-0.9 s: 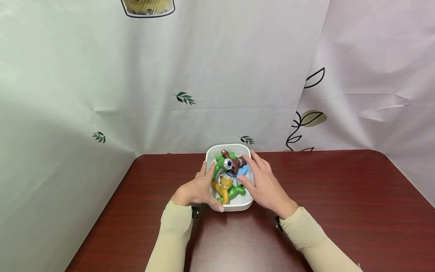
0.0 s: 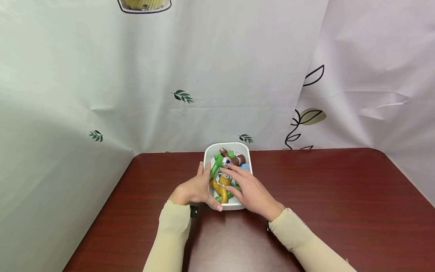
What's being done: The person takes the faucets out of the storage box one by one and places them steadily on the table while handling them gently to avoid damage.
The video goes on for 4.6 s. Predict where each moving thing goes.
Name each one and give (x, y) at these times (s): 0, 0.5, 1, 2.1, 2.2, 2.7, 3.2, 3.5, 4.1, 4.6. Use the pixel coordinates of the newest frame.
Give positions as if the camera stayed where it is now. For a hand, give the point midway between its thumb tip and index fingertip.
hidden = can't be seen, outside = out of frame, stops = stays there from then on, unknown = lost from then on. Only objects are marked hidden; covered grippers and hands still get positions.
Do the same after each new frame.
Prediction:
yellow faucet: (222, 185) (222, 185) (222, 187) (226, 184) (227, 182) (229, 178) (236, 169) (240, 164) (246, 159) (252, 157)
right hand: (220, 182) (219, 187) (220, 186) (224, 183) (226, 182) (230, 177) (238, 168) (243, 163) (251, 158) (257, 156)

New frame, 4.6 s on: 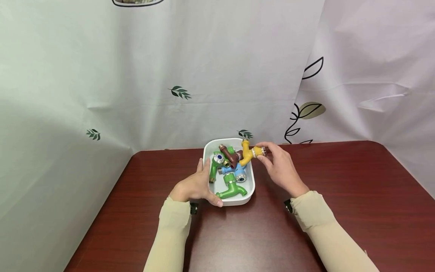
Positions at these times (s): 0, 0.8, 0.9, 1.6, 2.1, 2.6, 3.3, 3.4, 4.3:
yellow faucet: (251, 153) (258, 152) (259, 152) (262, 156) (263, 160) (263, 163) (263, 165) stops
right hand: (256, 152) (263, 150) (265, 150) (268, 154) (267, 157) (267, 160) (269, 163) stops

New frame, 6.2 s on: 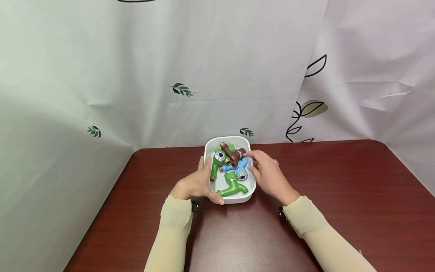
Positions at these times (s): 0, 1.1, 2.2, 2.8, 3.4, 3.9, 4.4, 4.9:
right hand: (244, 162) (230, 177) (227, 183) (227, 184) (227, 185) (227, 188) (235, 183) (238, 183)

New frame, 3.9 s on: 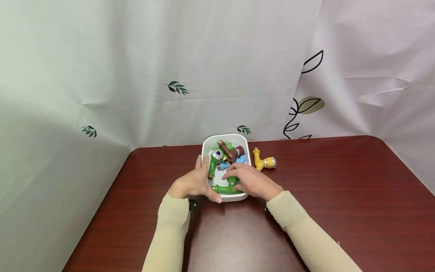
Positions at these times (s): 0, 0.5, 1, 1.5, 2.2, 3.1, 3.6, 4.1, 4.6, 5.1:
green faucet: (230, 186) (233, 184) (234, 183) (234, 174) (241, 163) (257, 154) (265, 155) (272, 157) (279, 159) (283, 160)
right hand: (224, 186) (232, 182) (236, 181) (237, 173) (244, 164) (261, 155) (269, 155) (277, 157) (284, 159) (288, 162)

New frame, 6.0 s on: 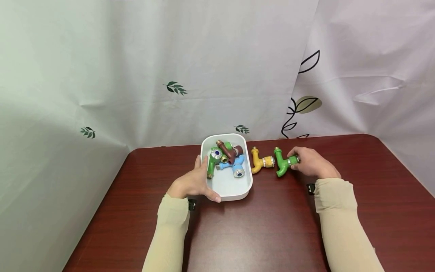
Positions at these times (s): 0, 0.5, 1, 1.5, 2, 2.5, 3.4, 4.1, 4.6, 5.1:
right hand: (289, 164) (288, 163) (287, 162) (287, 162) (289, 158) (285, 150) (247, 154) (229, 170) (228, 175) (229, 174)

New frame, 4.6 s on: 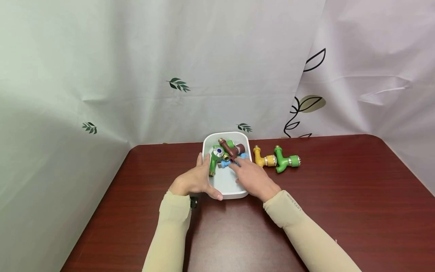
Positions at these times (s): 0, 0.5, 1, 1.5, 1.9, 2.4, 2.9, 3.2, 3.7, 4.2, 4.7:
light blue faucet: (233, 163) (234, 164) (232, 167) (231, 170) (232, 169) (231, 172) (230, 171) (230, 171) (231, 169) (234, 161) (240, 153)
right hand: (230, 174) (231, 173) (232, 179) (232, 180) (233, 182) (237, 182) (233, 179) (232, 177) (234, 174) (237, 166) (243, 155)

